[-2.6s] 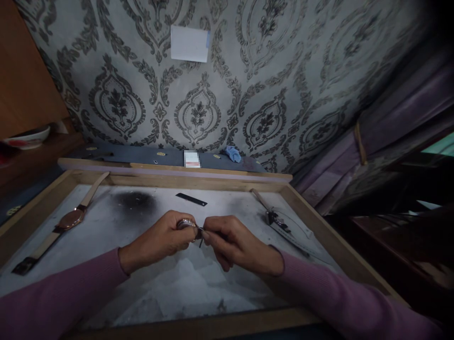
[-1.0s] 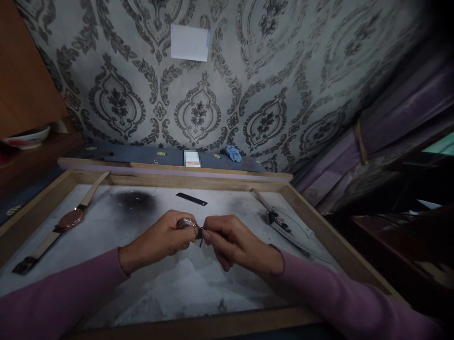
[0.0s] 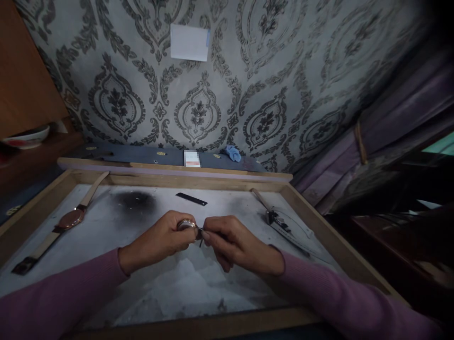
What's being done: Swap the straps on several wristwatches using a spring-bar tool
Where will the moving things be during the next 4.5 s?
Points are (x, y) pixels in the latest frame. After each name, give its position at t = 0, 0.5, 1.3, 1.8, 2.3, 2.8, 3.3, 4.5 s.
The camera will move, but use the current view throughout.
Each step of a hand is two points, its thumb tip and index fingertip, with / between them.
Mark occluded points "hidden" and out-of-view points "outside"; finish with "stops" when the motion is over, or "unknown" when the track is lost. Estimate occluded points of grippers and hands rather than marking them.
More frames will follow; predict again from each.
round metal watch case: (187, 225) (187, 228) (187, 232) (187, 235) (189, 240) (190, 242) (190, 238) (189, 230)
grey mesh watch strap: (200, 234) (200, 236) (200, 240) (200, 243) (200, 245) (199, 246) (199, 243) (202, 238)
thin metal spring-bar tool: (201, 229) (200, 230) (200, 235) (202, 237) (202, 239) (201, 240) (202, 237) (203, 232)
left hand: (198, 235)/(187, 241) (195, 237)/(185, 241) (190, 243)/(186, 247) (192, 244)/(188, 250) (191, 243)/(190, 252) (191, 241)/(189, 250) (191, 240)/(190, 248) (199, 237)/(196, 242)
right hand: (197, 237)/(214, 249) (198, 237)/(214, 250) (199, 238)/(212, 254) (201, 240)/(213, 257) (201, 241)/(213, 259) (198, 240)/(210, 260) (198, 239)/(211, 257) (200, 233)/(213, 249)

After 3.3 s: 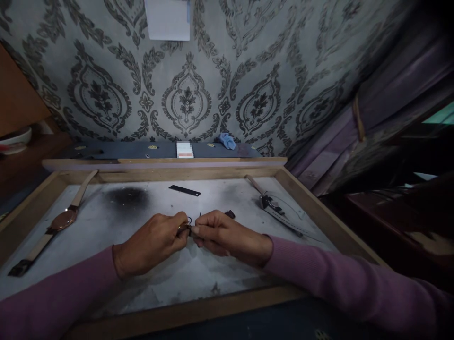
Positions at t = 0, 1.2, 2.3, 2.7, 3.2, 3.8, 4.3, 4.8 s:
round metal watch case: (182, 229) (181, 221) (174, 216) stops
grey mesh watch strap: (191, 232) (194, 228) (198, 225) (201, 227) (199, 226) (196, 225) stops
thin metal spring-bar tool: (192, 227) (194, 222) (194, 208) (199, 208) (195, 214) (192, 218) stops
left hand: (184, 230)/(182, 238) (190, 227)/(188, 232) (184, 224)/(182, 227) stops
right hand: (189, 228)/(201, 245) (192, 223)/(203, 237) (193, 207)/(203, 228) (198, 203)/(201, 220) (198, 213)/(197, 223) (197, 219)/(199, 228) (197, 220)/(193, 226) (199, 219)/(192, 222)

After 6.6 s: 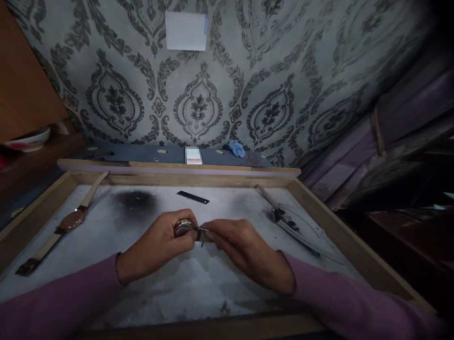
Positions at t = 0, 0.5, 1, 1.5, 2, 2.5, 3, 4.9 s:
round metal watch case: (184, 228) (185, 232) (185, 232) (184, 228) (185, 227) (184, 222) (184, 225) (199, 212)
grey mesh watch strap: (204, 236) (204, 242) (206, 242) (206, 236) (204, 236) (204, 230) (215, 218) (261, 211)
left hand: (194, 238)/(193, 239) (195, 241)/(193, 244) (195, 240)/(193, 243) (197, 235)/(194, 239) (198, 232)/(194, 237) (199, 223)/(195, 233) (199, 231)/(198, 231) (201, 205)/(204, 204)
right hand: (208, 233)/(201, 240) (210, 237)/(208, 254) (214, 238)/(205, 248) (211, 231)/(201, 235) (209, 232)/(205, 244) (208, 228)/(204, 239) (214, 214)/(213, 225) (232, 198)/(231, 205)

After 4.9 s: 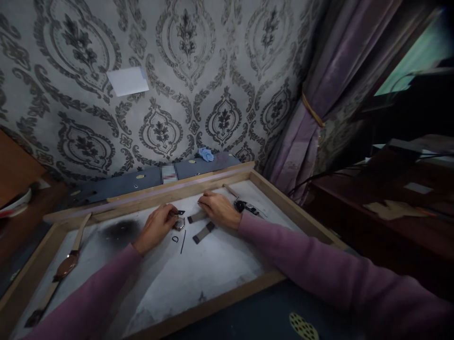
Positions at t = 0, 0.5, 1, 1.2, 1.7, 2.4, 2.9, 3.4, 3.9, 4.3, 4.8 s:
left hand: (177, 218)/(179, 216) (189, 224)/(192, 222) (188, 221)/(190, 223) (183, 216)/(186, 216) (155, 222)/(159, 223) (190, 224)/(203, 222) (191, 228)/(207, 229) (170, 211)/(173, 212) (165, 214)/(169, 215) (195, 227)/(193, 224) (159, 224)/(161, 225)
right hand: (200, 204)/(202, 210) (201, 205)/(203, 211) (204, 207)/(205, 210) (208, 207)/(205, 209) (205, 201)/(206, 205) (211, 193)/(211, 197) (207, 200)/(209, 205) (205, 199)/(208, 205) (202, 204)/(205, 211) (186, 216)/(190, 223) (200, 213)/(197, 210)

